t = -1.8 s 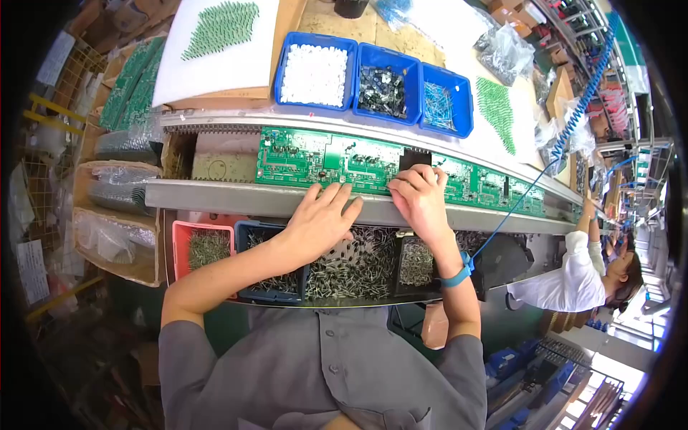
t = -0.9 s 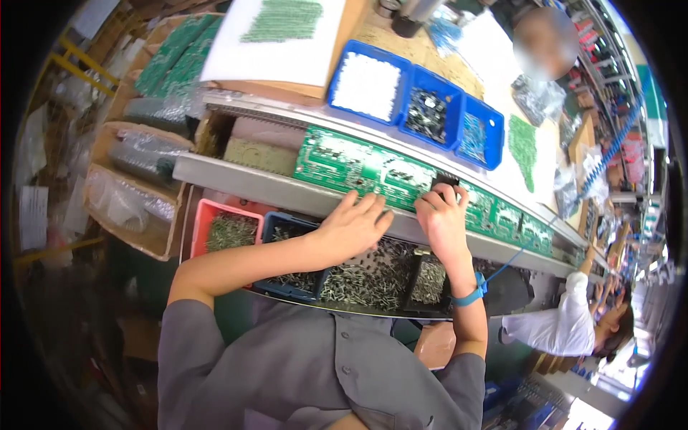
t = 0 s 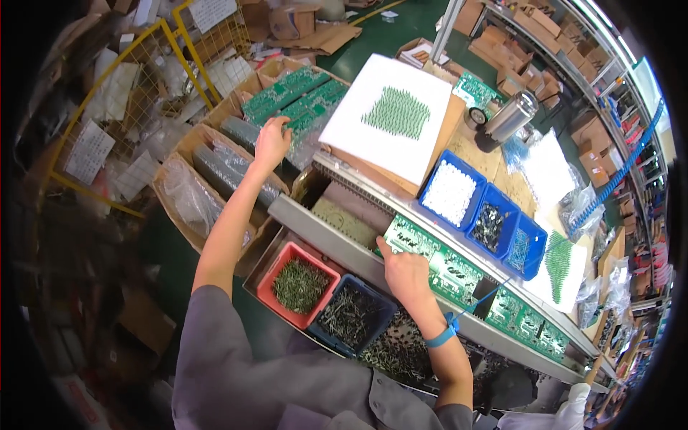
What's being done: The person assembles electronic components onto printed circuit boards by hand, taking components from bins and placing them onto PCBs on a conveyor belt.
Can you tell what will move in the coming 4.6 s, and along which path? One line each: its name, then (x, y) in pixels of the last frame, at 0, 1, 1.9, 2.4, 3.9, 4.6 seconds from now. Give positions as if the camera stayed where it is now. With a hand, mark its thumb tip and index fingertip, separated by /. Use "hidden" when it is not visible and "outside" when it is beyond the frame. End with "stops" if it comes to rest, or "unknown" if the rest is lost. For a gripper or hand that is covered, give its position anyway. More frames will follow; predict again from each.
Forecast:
green printed circuit board: (435, 260) (528, 326) (541, 335) stops
green printed circuit board: (312, 107) (315, 107) (315, 101) (312, 102) (363, 195) (429, 264)
green printed circuit board: hidden hidden hidden hidden (347, 195) (415, 260)
left hand: (287, 130)/(287, 120) (323, 135)/(309, 113) (311, 132)/(302, 103) (306, 138)/(301, 103) (362, 230)/(369, 193) (375, 230)/(378, 227)
right hand: (392, 259)/(380, 238) (505, 332)/(503, 318) (520, 338)/(521, 329) (519, 339)/(521, 329) (392, 274)/(410, 238) (462, 292)/(458, 287)

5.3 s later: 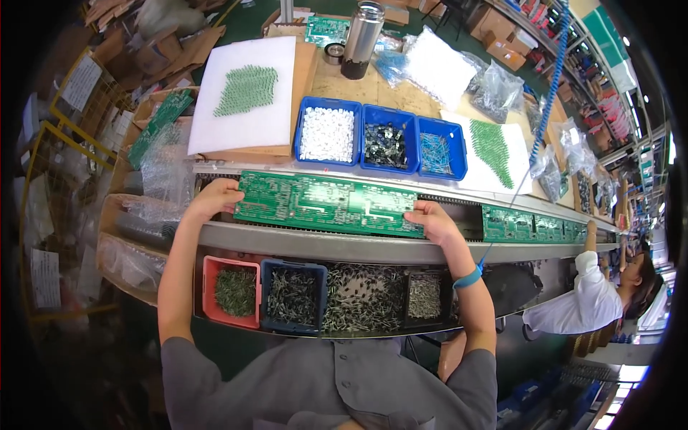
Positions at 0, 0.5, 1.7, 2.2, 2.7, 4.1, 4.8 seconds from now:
green printed circuit board: (335, 206) (372, 212) (347, 205) stops
green printed circuit board: (312, 202) (241, 199) (226, 198) stops
left hand: (243, 194)/(239, 199) (189, 196)/(193, 196) (301, 137)/(300, 133) (326, 130)/(327, 131) (327, 130)/(327, 129) (307, 177)/(309, 171) (295, 193)/(300, 193)
right hand: (404, 215)/(399, 209) (420, 219)/(418, 216) (351, 133)/(352, 134) (379, 167)/(374, 159) (382, 201)/(379, 197) (380, 150)/(378, 150) (386, 149)/(380, 146)

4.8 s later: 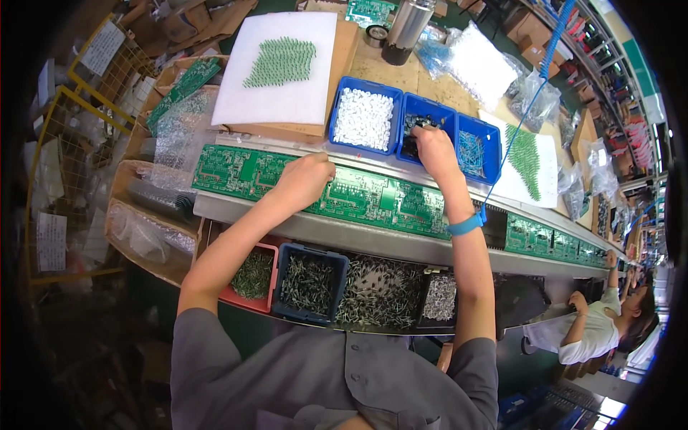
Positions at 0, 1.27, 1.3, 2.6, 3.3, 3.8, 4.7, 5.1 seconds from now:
left hand: (323, 176)/(328, 176) (428, 150)/(426, 149) (428, 149)/(426, 149) (390, 142)/(389, 136) (328, 172)/(329, 168) (327, 173)/(329, 169) stops
right hand: (421, 142)/(415, 138) (432, 189)/(431, 182) (431, 189)/(430, 183) (404, 193)/(408, 191) stops

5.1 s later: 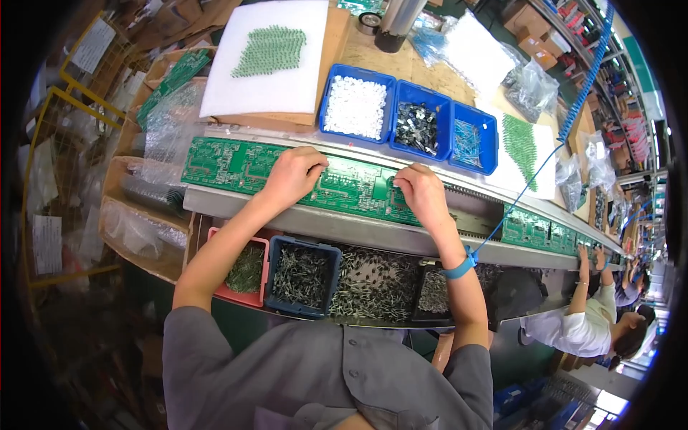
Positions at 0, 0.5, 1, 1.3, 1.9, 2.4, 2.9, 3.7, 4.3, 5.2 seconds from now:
left hand: (320, 165)/(323, 163) (316, 165)/(318, 165) (317, 167)/(319, 161) (324, 158)/(325, 153) (359, 163)/(363, 161) (397, 182)/(400, 170) (356, 174)/(357, 168) (327, 154)/(330, 148) (327, 157)/(328, 152) (327, 160)/(325, 156)
right hand: (397, 180)/(399, 180) (459, 146)/(462, 141) (468, 137)/(467, 134) (477, 133)/(477, 128) (480, 136)/(482, 128) (421, 167)/(420, 157) (422, 187)/(421, 177) (431, 191)/(432, 181) (436, 191)/(432, 181) (430, 185)/(429, 175)

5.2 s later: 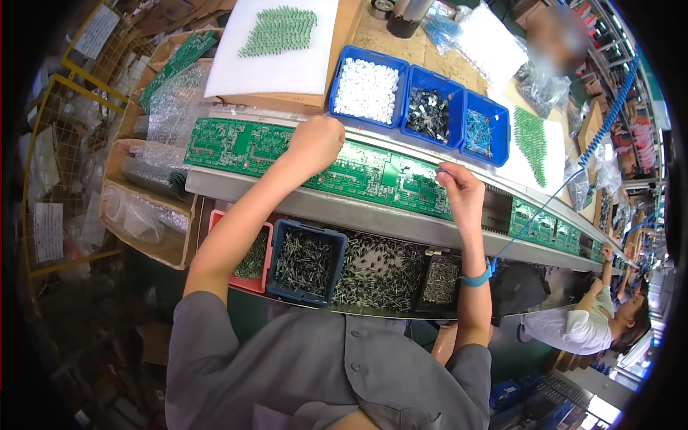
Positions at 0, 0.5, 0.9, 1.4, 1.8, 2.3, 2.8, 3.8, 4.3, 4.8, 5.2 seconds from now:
left hand: (337, 144)/(334, 140) (284, 64)/(282, 59) (274, 54)/(275, 47) (274, 53)/(274, 48) (329, 97)/(327, 94) (380, 182)/(379, 178) (385, 185)/(383, 182) (392, 186)/(386, 184) (387, 195)/(381, 185) (349, 284)/(352, 279) (351, 286)/(351, 282)
right hand: (441, 175)/(440, 164) (431, 163)/(429, 154) (421, 165)/(420, 157) (419, 164)/(416, 156) (416, 167)/(413, 161) (415, 166)/(412, 161) (414, 168)/(410, 159) (522, 170)/(527, 166) (527, 176)/(530, 169) (530, 166)/(529, 168) (491, 188)/(489, 186)

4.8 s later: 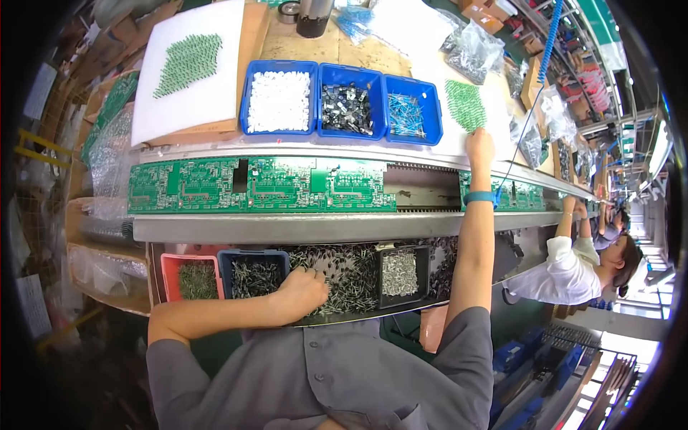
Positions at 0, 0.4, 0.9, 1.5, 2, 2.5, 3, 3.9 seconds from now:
left hand: (310, 295)/(313, 289) (312, 297)/(312, 293) (321, 289)/(324, 285) (317, 285)/(325, 281) (259, 184)/(264, 172) (263, 181)/(270, 169) (286, 203)/(290, 194) (325, 289)/(325, 287)
right hand: (474, 135)/(474, 137) (432, 167)/(431, 166) (403, 194)/(405, 192) (388, 213)/(388, 202) (334, 284)/(328, 281) (335, 283)/(330, 279) (340, 276)/(335, 273) (369, 182)/(362, 177)

